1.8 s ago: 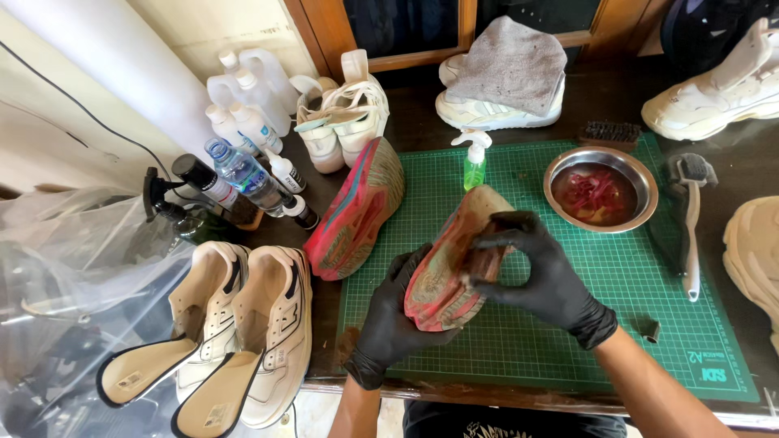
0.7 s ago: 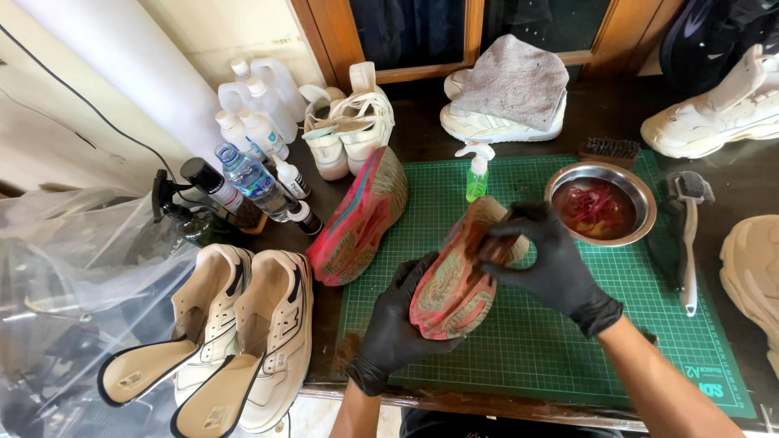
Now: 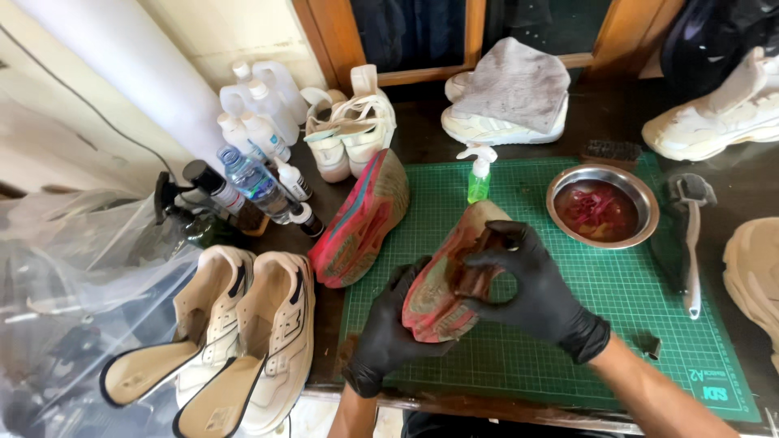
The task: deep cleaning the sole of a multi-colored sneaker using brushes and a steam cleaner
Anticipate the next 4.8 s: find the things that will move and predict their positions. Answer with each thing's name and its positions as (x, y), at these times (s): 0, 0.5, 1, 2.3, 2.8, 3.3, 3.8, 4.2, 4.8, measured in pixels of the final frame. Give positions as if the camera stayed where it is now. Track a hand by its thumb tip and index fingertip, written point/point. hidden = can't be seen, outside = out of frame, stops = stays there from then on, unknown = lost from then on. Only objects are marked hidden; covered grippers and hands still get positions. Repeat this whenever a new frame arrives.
pink and teal sneaker: (450, 276) (453, 275) (446, 295) (441, 289) (440, 282) (439, 275) (456, 284) (467, 238) (494, 239)
brown wooden scrub brush: (476, 270) (485, 252) (472, 256) (500, 212) (492, 217) (494, 243) (502, 263) (512, 283) (522, 185)
left hand: (454, 342)/(429, 263) (459, 339)/(433, 264) (449, 356)/(426, 258) (414, 370)/(400, 285) unknown
right hand: (466, 300)/(467, 261) (467, 285)/(476, 245) (446, 281)/(454, 236) (486, 224)/(490, 202) (475, 227)/(480, 205) (482, 255)/(488, 222) (493, 285)/(501, 253) (501, 320)/(515, 273) (498, 246)/(496, 189)

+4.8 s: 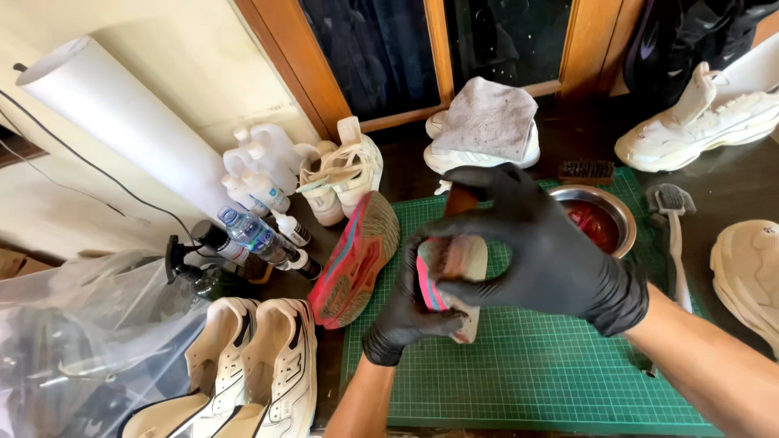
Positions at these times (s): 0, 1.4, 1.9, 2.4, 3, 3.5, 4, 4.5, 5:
pink and teal sneaker: (453, 273) (397, 259) (396, 264) (373, 275) (372, 282) (366, 288) (380, 289) (385, 280) (387, 268)
brown wooden scrub brush: (455, 226) (451, 271) (445, 302) (476, 290) (476, 292) (474, 291) (480, 286) (468, 309) (500, 311)
left hand: (463, 318)/(435, 230) (372, 267)/(374, 241) (364, 267)/(377, 239) (332, 280)/(341, 246) (325, 285)/(333, 249) (313, 294)/(318, 289) (331, 293)/(336, 291) (345, 280)/(354, 250) (346, 260)/(344, 238)
right hand: (440, 283)/(427, 234) (453, 297)/(453, 258) (434, 339)/(435, 302) (476, 320)/(477, 281) (509, 310)/(499, 284) (474, 327)/(479, 271) (471, 319)/(487, 271) (466, 343)/(468, 295) (558, 224)/(560, 225)

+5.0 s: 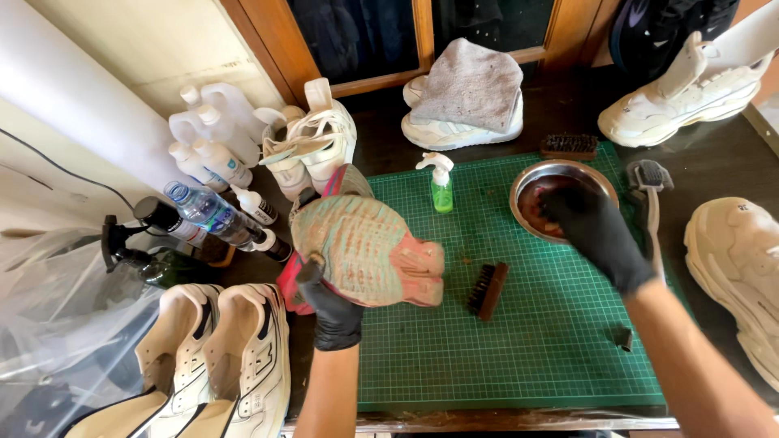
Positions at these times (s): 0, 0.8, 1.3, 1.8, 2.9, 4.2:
pink and teal sneaker: (363, 253) (406, 234) (398, 237) (380, 248) (392, 240) (389, 241)
brown wooden scrub brush: (488, 291) (488, 291) (488, 291) (480, 294) (432, 245) (425, 276)
left hand: (317, 245)/(313, 220) (364, 234)/(362, 207) (359, 203)/(356, 181) (330, 248)/(336, 212) (360, 234)/(370, 215) (362, 234)/(361, 217)
right hand: (540, 203)/(541, 204) (434, 185)/(421, 201) (432, 223)/(413, 213) (474, 329)/(484, 266) (412, 311)/(427, 232) (408, 297)/(424, 251)

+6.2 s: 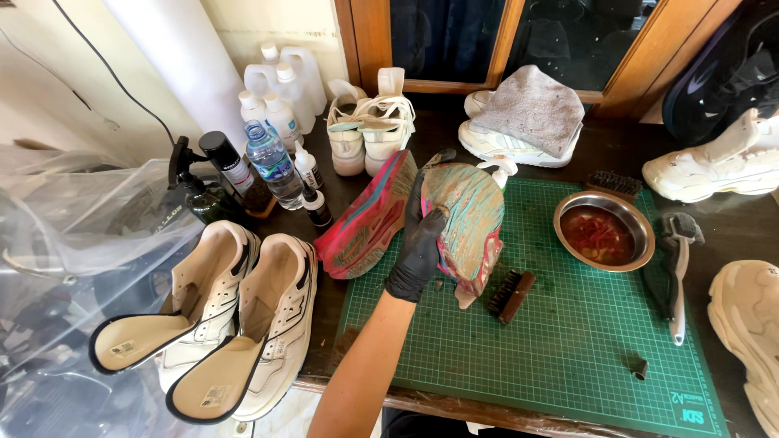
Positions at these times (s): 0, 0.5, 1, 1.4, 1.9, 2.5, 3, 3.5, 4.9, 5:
pink and teal sneaker: (465, 226) (460, 222) (469, 224) (468, 222) (498, 216) (500, 216) (509, 224) (513, 227) (512, 218) (511, 219)
white steam cleaner nozzle: hidden hidden (611, 283) (602, 261) (615, 228) (621, 228) (629, 215) (643, 201) (624, 195) (625, 198)
left hand: (440, 212)/(420, 172) (426, 194)/(427, 182) (440, 205)/(424, 166) (439, 187)/(423, 151) (490, 195)/(493, 150) (488, 200)/(491, 154) (501, 209)/(507, 166) (506, 215)/(511, 166) (501, 203)/(512, 164) (499, 202)/(509, 158)

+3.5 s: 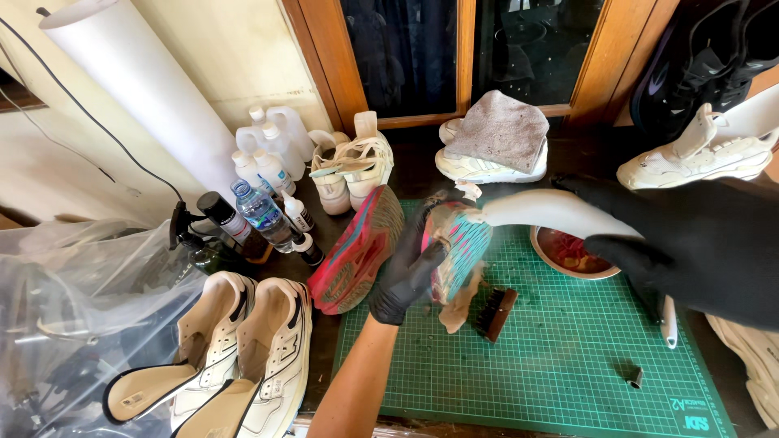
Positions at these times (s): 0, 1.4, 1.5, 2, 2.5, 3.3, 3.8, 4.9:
white steam cleaner nozzle: (565, 213) (554, 208) (554, 211) (552, 210) (549, 219) (551, 214) (547, 215) (530, 224)
left hand: (444, 240)/(451, 194) (439, 230)/(452, 192) (437, 229)/(449, 187) (437, 225)/(452, 193) (426, 221)/(434, 188) (417, 220)/(416, 190) (420, 215)/(435, 191) (424, 195)/(447, 186)
right hand: (607, 241)/(559, 173) (598, 238)/(552, 175) (594, 240)/(546, 178) (594, 240)/(551, 171) (579, 254)/(538, 198) (588, 245)/(537, 183) (586, 245)/(540, 183) (569, 266)/(524, 186)

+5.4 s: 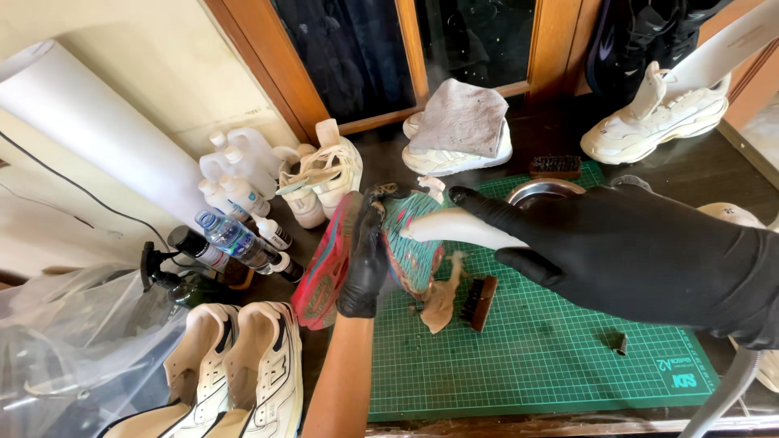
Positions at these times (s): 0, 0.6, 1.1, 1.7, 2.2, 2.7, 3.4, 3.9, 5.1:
pink and teal sneaker: (411, 246) (410, 243) (410, 246) (406, 247) (409, 248) (408, 248) (398, 240) (390, 240) (399, 236)
white steam cleaner nozzle: (472, 229) (471, 235) (466, 229) (465, 228) (461, 234) (458, 236) (465, 241) (475, 237) (491, 239)
left hand: (383, 228)/(379, 206) (379, 218)/(373, 191) (376, 215)/(373, 186) (377, 209)/(390, 182) (376, 218)/(379, 193) (372, 216)/(372, 189) (367, 198)/(385, 182) (351, 198)/(373, 189) (374, 195)/(370, 169)
right hand: (511, 254)/(441, 198) (509, 267)/(450, 211) (512, 264)/(452, 198) (512, 266)/(453, 198) (508, 270)/(448, 202) (507, 271)/(451, 203) (513, 277)/(454, 216) (509, 265)/(466, 214) (488, 276)/(450, 238)

